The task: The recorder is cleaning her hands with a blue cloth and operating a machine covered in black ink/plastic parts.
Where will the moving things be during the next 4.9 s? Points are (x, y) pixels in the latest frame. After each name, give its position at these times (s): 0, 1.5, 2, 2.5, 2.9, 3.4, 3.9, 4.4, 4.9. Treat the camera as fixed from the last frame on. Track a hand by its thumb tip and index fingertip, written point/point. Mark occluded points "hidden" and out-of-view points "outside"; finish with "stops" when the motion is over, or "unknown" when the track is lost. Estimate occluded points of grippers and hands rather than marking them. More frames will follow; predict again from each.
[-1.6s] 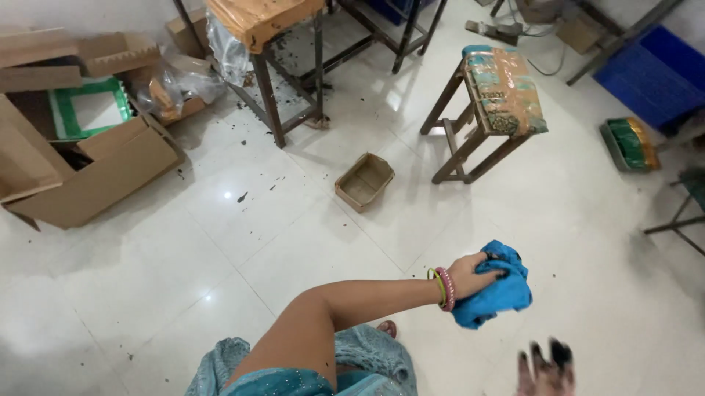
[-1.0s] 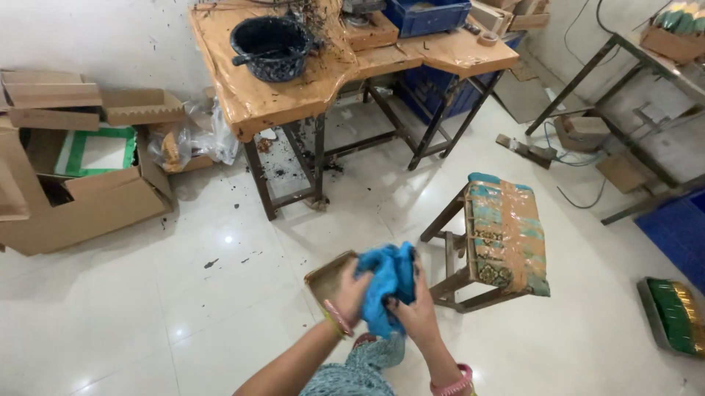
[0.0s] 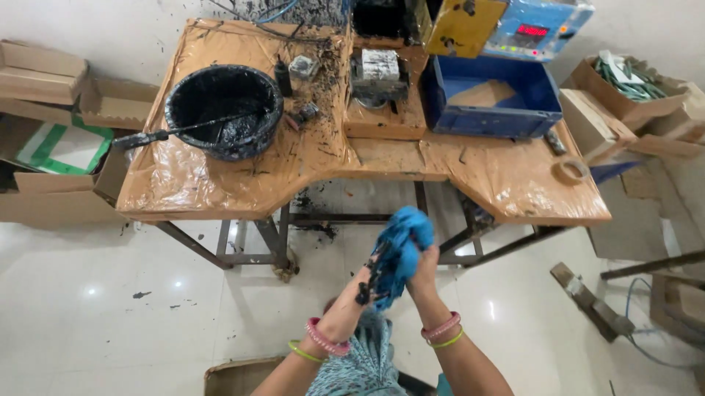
blue cloth: (401, 253) (308, 125) (285, 112) (313, 107) (319, 111) (329, 103) (301, 125) (297, 113) (323, 113)
black basin of ink: (225, 111) (214, 124) (193, 103) stops
left hand: (367, 274)/(386, 263) (194, 185)/(215, 178) (162, 181)/(187, 148) (250, 173)/(273, 155) (316, 132)/(312, 113) (320, 151)/(313, 127) (306, 148)/(287, 125) (286, 117)/(286, 109) (315, 113)/(311, 102)
right hand: (409, 239)/(408, 230) (314, 119)/(311, 115) (290, 116)/(284, 97) (309, 110)/(305, 105) (321, 111)/(318, 105) (326, 92)/(321, 93) (297, 118)/(291, 116) (312, 145)/(297, 118) (332, 151)/(320, 134)

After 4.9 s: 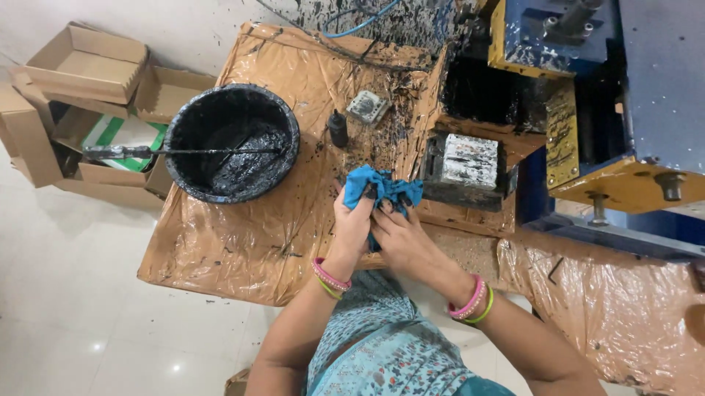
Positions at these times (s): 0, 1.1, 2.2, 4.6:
blue cloth: (382, 195) (404, 171) (397, 195) (311, 224)
left hand: (371, 194)/(369, 180) (313, 219)/(340, 215) (343, 254)/(332, 241) (289, 207)/(279, 193)
right hand: (383, 246)/(372, 221) (402, 182)/(405, 168) (391, 198)/(399, 180) outside/(500, 391)

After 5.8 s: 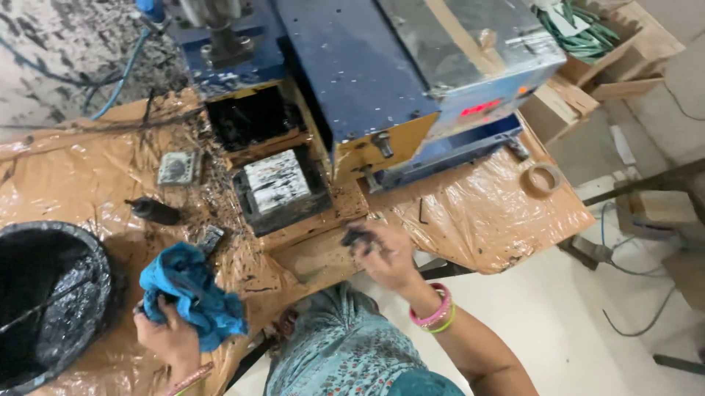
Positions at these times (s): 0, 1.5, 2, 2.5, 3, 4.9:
blue cloth: (193, 295) (185, 301) (195, 308) (203, 291) (182, 255) (182, 255)
left hand: (167, 297)/(165, 300) (178, 305)/(152, 309) (185, 301)/(169, 322) (178, 292)/(166, 288) (184, 253)/(125, 226) unknown
right hand: (357, 242)/(352, 236) (463, 147)/(502, 107) (481, 156)/(508, 121) (471, 165)/(483, 143) (301, 274)/(287, 259) (499, 97)/(500, 93)

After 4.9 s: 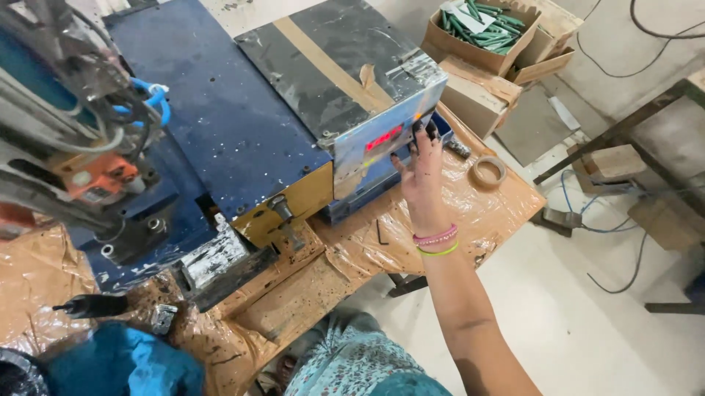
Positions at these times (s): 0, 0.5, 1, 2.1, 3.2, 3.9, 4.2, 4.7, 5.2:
right hand: (423, 131)/(425, 124) (416, 138)/(419, 128) (377, 185)/(385, 167) (439, 194)/(428, 185) (396, 185)/(398, 171) (402, 166)/(390, 165) (405, 169)/(396, 166) (415, 157)/(400, 153) (443, 148)/(429, 146)

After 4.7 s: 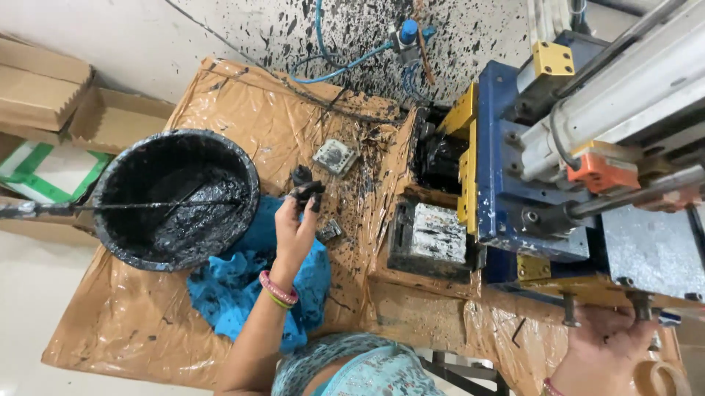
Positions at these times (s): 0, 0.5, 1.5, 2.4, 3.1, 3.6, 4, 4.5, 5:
left hand: (315, 202)/(318, 192) (314, 203)/(316, 195) (432, 134)/(421, 143) (427, 139)/(430, 136) (419, 137)/(415, 139) (398, 145)/(398, 123) (388, 167)/(374, 139) (373, 169)/(363, 143) (301, 174)/(286, 155)
right hand: (653, 310)/(631, 290) (677, 322)/(658, 305) (441, 162)/(446, 161) (437, 222)/(449, 193) (431, 238)/(437, 216) (444, 172)/(454, 155) (439, 169)/(451, 148) (420, 146)/(438, 150) (586, 277)/(584, 263)

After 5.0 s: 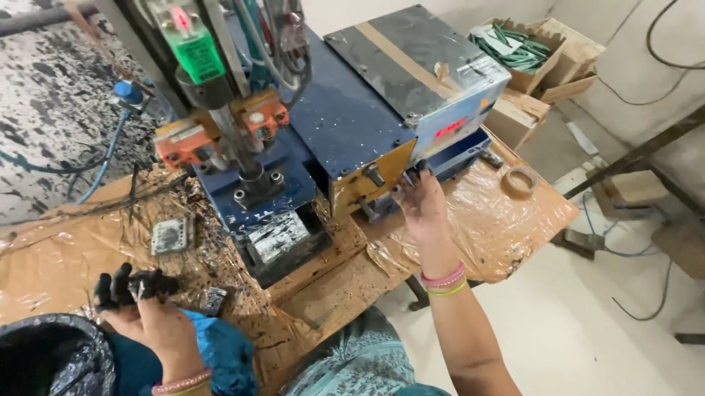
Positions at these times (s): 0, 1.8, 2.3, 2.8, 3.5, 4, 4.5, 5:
blue cloth: (193, 354) outside outside (237, 388) outside outside outside (243, 360)
left hand: (138, 284)/(107, 281) (134, 390)/(140, 372) unknown

